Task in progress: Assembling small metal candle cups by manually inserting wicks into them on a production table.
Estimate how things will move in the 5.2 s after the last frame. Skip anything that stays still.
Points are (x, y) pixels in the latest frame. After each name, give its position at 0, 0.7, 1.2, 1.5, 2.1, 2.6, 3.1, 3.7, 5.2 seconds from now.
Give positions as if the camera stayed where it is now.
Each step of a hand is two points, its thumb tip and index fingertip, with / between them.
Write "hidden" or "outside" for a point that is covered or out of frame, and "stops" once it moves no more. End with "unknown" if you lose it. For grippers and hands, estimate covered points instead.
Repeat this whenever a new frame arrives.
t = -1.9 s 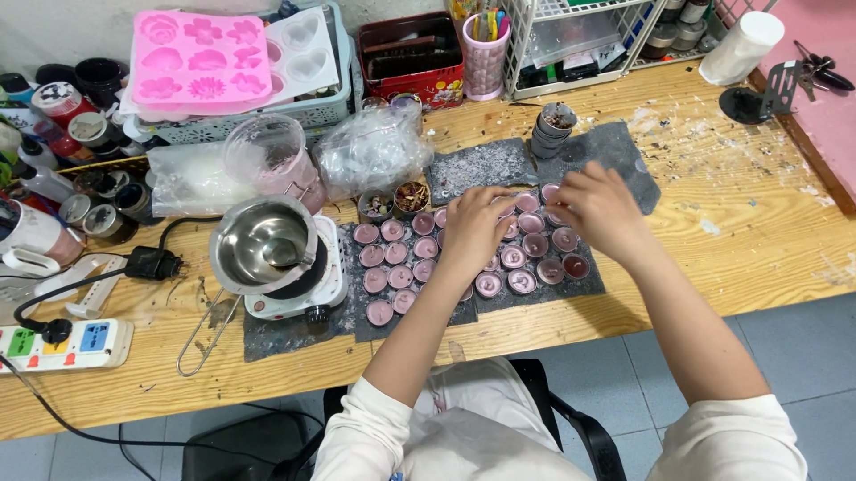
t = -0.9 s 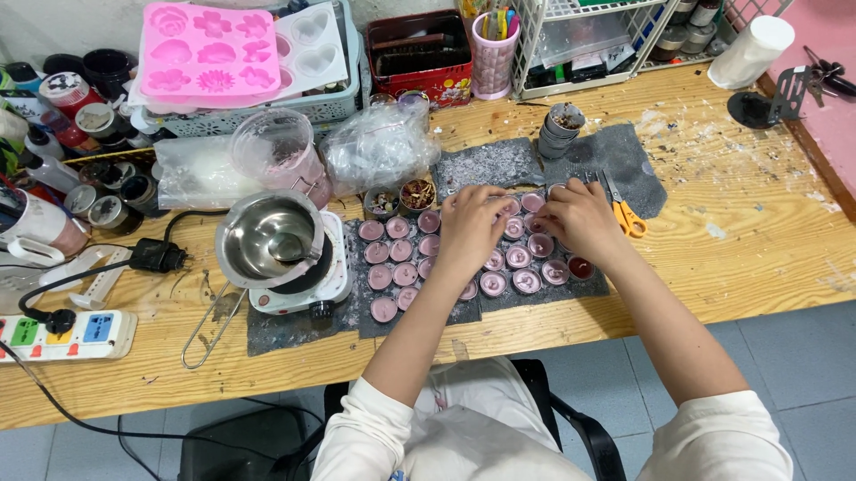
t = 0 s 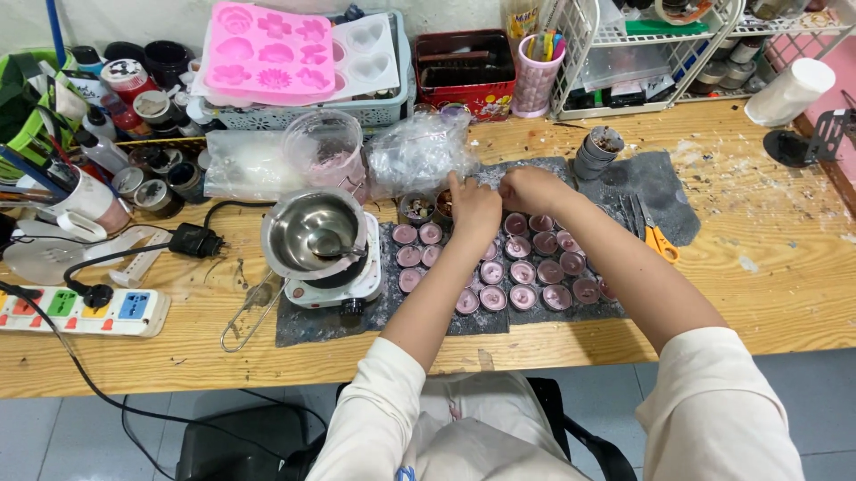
small candle wick: hidden (530, 177) (549, 231) (558, 246) (573, 231) hidden hidden hidden hidden
left hand: (488, 204)/(487, 203) (523, 201)/(524, 168) (547, 243)/(551, 221) (553, 257)/(558, 237) (562, 257)/(565, 209) (498, 231)/(495, 206) (470, 207)/(472, 192) (464, 206)/(474, 197) (502, 172)/(499, 170)
right hand: (504, 203)/(505, 197) (536, 186)/(536, 177) (560, 242)/(555, 227) (573, 252)/(572, 238) (580, 237)/(577, 229) (596, 218)/(601, 211) (593, 217)/(598, 209) (588, 204)/(597, 193) (503, 198)/(505, 189)

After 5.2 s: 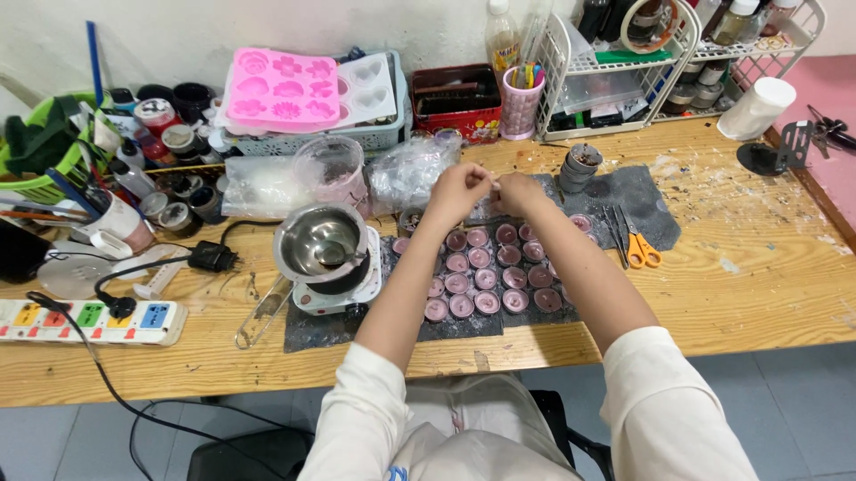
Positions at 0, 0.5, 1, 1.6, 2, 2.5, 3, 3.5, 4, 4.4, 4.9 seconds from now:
small candle wick: (494, 182) (486, 227) (485, 236) (481, 236) (481, 232) (482, 237) (491, 239) (494, 241) (494, 239) (498, 239) (529, 223)
left hand: (490, 183)/(488, 182) (482, 227)/(477, 218) (481, 239)/(476, 232) (478, 236)/(477, 229) (475, 235)/(475, 225) (481, 244)/(478, 236) (493, 253)/(490, 240) (492, 254)/(493, 241) (495, 250)/(496, 237) (497, 254)/(498, 241) (496, 254)/(498, 232)
right hand: (496, 211)/(497, 203) (487, 238)/(487, 215) (493, 242)/(493, 233) (487, 248)/(488, 237) (488, 242)/(487, 233) (487, 244)/(487, 230) (496, 239)/(502, 229) (500, 244)/(503, 231) (502, 245)/(509, 233) (504, 248)/(508, 234) (533, 226)/(541, 217)

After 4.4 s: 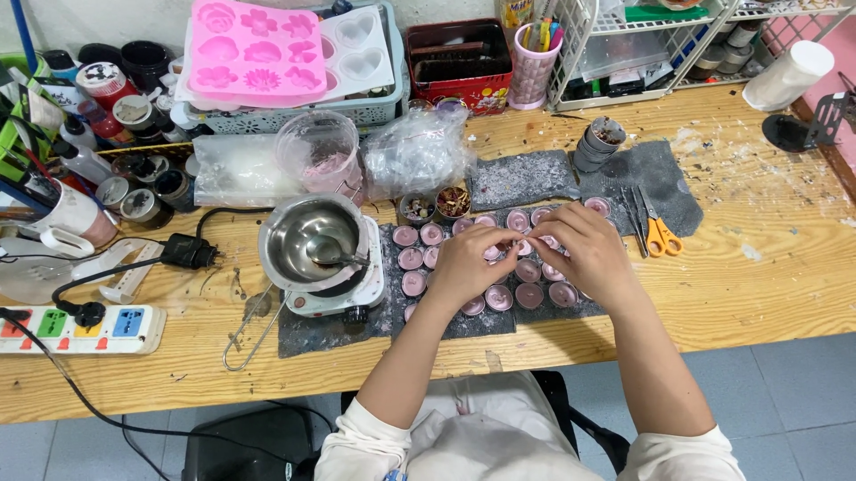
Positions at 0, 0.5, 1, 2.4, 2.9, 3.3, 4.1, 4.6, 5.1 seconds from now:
metal tweezers: (634, 220) (634, 220) (634, 220) (634, 220) (634, 220) (637, 192) (678, 182) (629, 199) (620, 199)
small candle wick: (523, 237) (558, 218) hidden hidden hidden hidden hidden hidden hidden
left hand: (519, 253)/(521, 237) (518, 252)/(519, 225) (535, 236)/(534, 210) (564, 201)/(567, 195) (560, 196)/(562, 195) stops
right hand: (530, 249)/(536, 234) (562, 222)/(573, 213) (576, 205)/(585, 199) (633, 217)/(653, 217) (633, 211)/(648, 211) (623, 214)/(643, 215) (635, 188)/(637, 180) (600, 206)/(604, 200) (597, 205)/(599, 199)

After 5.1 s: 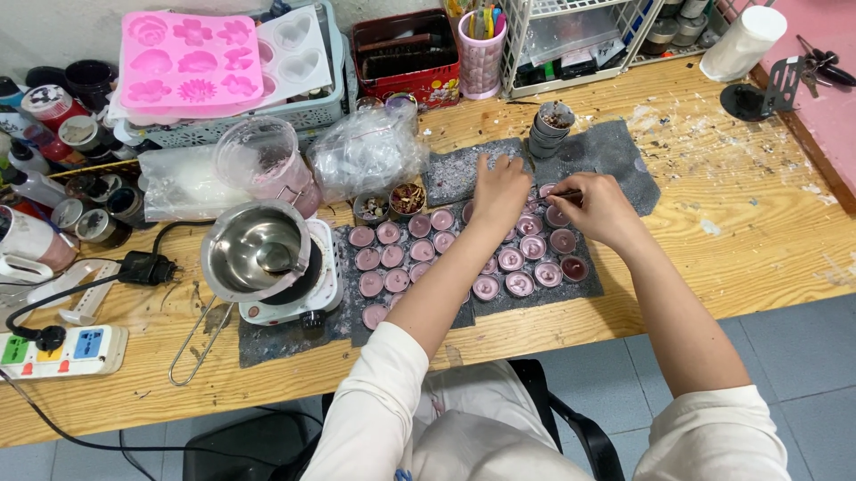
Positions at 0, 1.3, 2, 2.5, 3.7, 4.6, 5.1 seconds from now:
metal tweezers: (567, 195) (584, 211) (577, 218) stops
small candle wick: hidden hidden hidden hidden (435, 230) (469, 209) (421, 214)
left hand: (517, 187)/(522, 185) (467, 244)/(462, 228) (431, 247)/(409, 215) (437, 248)/(416, 219) (429, 241)/(424, 226) (411, 239)/(412, 222) (415, 238)/(418, 220)
right hand: (553, 201)/(555, 194) (584, 220)/(600, 224) (435, 205)/(431, 195) (405, 199)/(411, 190) (450, 237)/(444, 224) (472, 214)/(470, 202) (433, 222)/(433, 211)

